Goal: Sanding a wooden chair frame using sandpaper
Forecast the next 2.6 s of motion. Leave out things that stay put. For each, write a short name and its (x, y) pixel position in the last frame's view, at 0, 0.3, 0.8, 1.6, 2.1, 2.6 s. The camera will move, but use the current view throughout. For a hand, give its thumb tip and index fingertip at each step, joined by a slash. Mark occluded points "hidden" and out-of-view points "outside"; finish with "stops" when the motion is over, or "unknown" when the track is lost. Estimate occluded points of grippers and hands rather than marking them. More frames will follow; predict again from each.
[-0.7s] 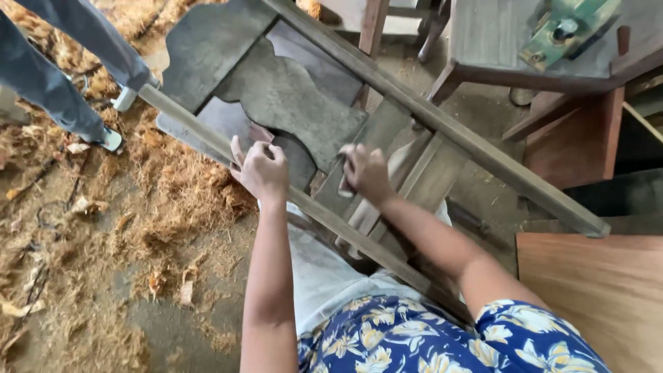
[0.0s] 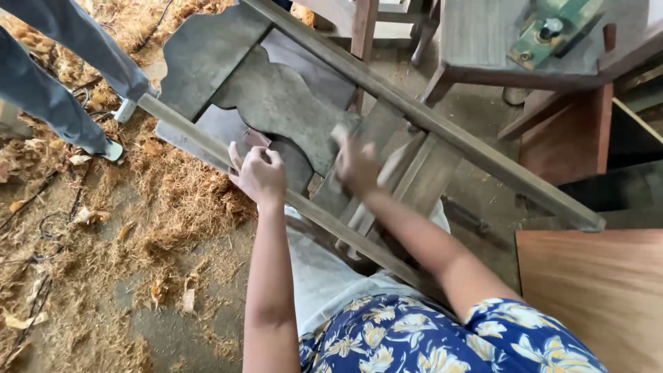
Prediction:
folded piece of sandpaper: (343, 171) (366, 135) (337, 129) (336, 197) (428, 163) (458, 222)
left hand: (267, 151)/(268, 151) (269, 150)/(267, 149) (268, 149)/(267, 150) (268, 148)/(268, 147) (279, 144)/(263, 133) (405, 161)/(383, 131)
right hand: (354, 134)/(357, 122) (381, 116)/(377, 92) (342, 139)/(337, 132) (343, 160)/(341, 154) (433, 148)/(439, 139) (452, 202)/(444, 205)

